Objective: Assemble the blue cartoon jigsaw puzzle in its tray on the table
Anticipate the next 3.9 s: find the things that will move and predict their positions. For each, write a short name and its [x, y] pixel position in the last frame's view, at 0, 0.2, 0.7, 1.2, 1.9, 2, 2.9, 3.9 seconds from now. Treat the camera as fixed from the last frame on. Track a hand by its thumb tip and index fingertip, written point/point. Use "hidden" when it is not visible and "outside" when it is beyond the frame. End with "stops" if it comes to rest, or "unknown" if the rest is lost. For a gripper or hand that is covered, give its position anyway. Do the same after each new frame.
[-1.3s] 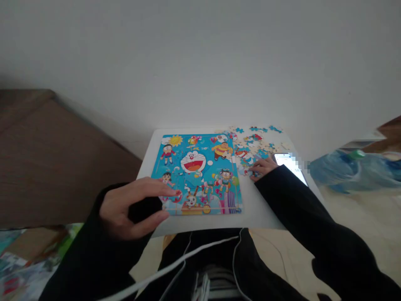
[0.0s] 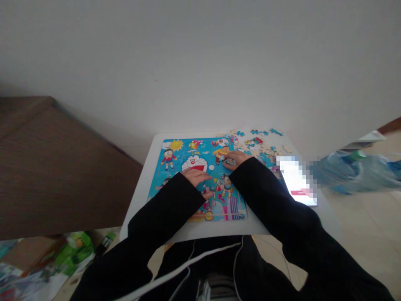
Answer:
pale multicolored puzzle piece: [227, 161] [226, 162] [254, 188] [261, 205] stops
blue and white puzzle piece: hidden hidden hidden [266, 158] [235, 181] [230, 182] [223, 184] [210, 180]
left hand: [211, 190]/[212, 177] [214, 192]/[216, 177] [216, 194]/[219, 177] [218, 197]/[219, 184] [205, 204]/[204, 189] [202, 208]/[201, 192] [195, 221]/[194, 199] [191, 209]/[187, 187]
right hand: [224, 162]/[223, 157] [224, 163]/[222, 158] [252, 189]/[248, 187] [262, 160]/[266, 153] [238, 184]/[234, 178] [232, 184]/[228, 178] [226, 188]/[222, 185] [207, 191]/[205, 177]

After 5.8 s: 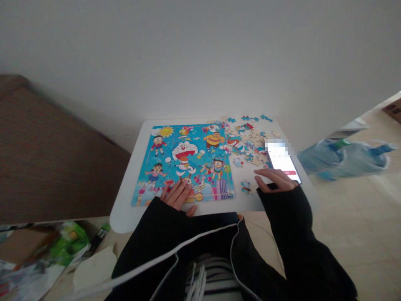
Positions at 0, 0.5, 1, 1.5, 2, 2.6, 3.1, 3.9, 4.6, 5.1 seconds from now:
blue puzzle piece: hidden hidden hidden [251, 152] [254, 176] stops
left hand: [193, 204]/[190, 185] [194, 200]/[196, 185] [195, 199]/[195, 185] [195, 201]/[195, 184] [194, 201]/[195, 185] [195, 201]/[195, 185] [195, 201]/[196, 185] [195, 200]/[196, 185] [249, 212]/[250, 199] [249, 208]/[249, 197]
right hand: [257, 176]/[252, 173] [261, 137]/[261, 133] [245, 140]/[242, 136] [250, 150]/[249, 152] [257, 149]/[254, 151] [231, 135]/[230, 129] [228, 134]/[230, 132] [233, 137]/[228, 136] [254, 190]/[246, 185] [257, 190]/[249, 186]

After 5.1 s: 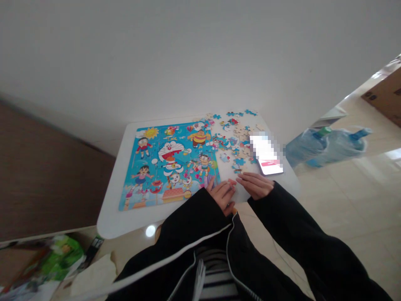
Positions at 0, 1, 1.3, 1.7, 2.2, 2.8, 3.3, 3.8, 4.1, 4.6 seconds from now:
blue puzzle piece: hidden hidden [246, 148] [251, 162] [250, 161] [253, 170] [250, 175] stops
left hand: [236, 201]/[236, 190] [243, 171]/[242, 172] [241, 168]/[241, 169] [240, 168]/[239, 167] [238, 164]/[241, 162] [240, 173]/[241, 170] [241, 176]/[241, 172] [240, 176]/[242, 171] [242, 178]/[242, 170] [248, 186]/[248, 170]
right hand: [243, 183]/[235, 180] [242, 154]/[238, 150] [250, 151]/[244, 145] [254, 164]/[250, 159] [246, 161]/[243, 156] [254, 170]/[251, 165] [253, 154]/[250, 152] [241, 152]/[238, 151] [240, 153]/[237, 149] [245, 150]/[240, 145]

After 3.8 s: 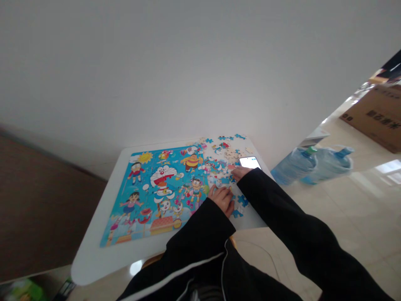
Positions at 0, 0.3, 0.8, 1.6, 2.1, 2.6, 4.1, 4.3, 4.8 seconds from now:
red and yellow puzzle piece: hidden hidden hidden hidden hidden hidden [184, 206] [182, 214] [187, 207]
left hand: [232, 201]/[234, 196] [235, 203]/[235, 194] [241, 211]/[240, 194] [242, 208]/[239, 191] [242, 209]/[239, 192] [243, 209]/[239, 192] [171, 212]/[172, 199] [171, 220]/[175, 208] [152, 221]/[156, 212]
right hand: [233, 175]/[230, 174] [232, 176]/[229, 172] [236, 173]/[232, 168] [235, 157]/[234, 153] [227, 155]/[226, 146] [226, 151]/[226, 147] [189, 201]/[186, 200] [182, 212]/[186, 215] [186, 203]/[193, 207]

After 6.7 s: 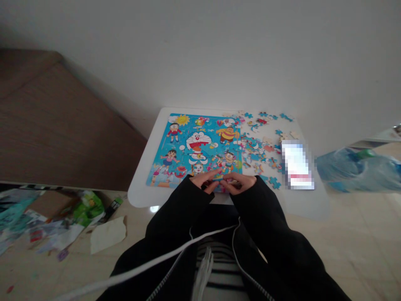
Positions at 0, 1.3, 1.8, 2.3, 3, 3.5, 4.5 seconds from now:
left hand: [217, 181]/[220, 168] [208, 154]/[212, 148] [214, 156]/[214, 148] [220, 163]/[221, 154] stops
right hand: [223, 179]/[223, 179] [251, 168]/[251, 165] [238, 152]/[236, 142] [266, 135]/[263, 129] [279, 138]/[283, 136] unknown

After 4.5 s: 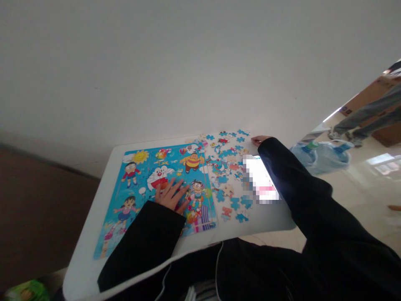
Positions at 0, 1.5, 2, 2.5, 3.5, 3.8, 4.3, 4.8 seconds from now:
yellow-orange puzzle piece: hidden [245, 148] [231, 149] [201, 156] [201, 183] [201, 177] [192, 161] [194, 161]
left hand: [187, 197]/[188, 186] [187, 197]/[188, 186] [186, 267]/[200, 259] outside [190, 162]/[190, 153] stops
right hand: [253, 141]/[251, 139] [243, 151]/[244, 145] [231, 152]/[231, 148] [202, 162]/[199, 156] [201, 190]/[197, 179] [201, 183]/[199, 174] [195, 167]/[195, 160] [196, 163]/[195, 155]

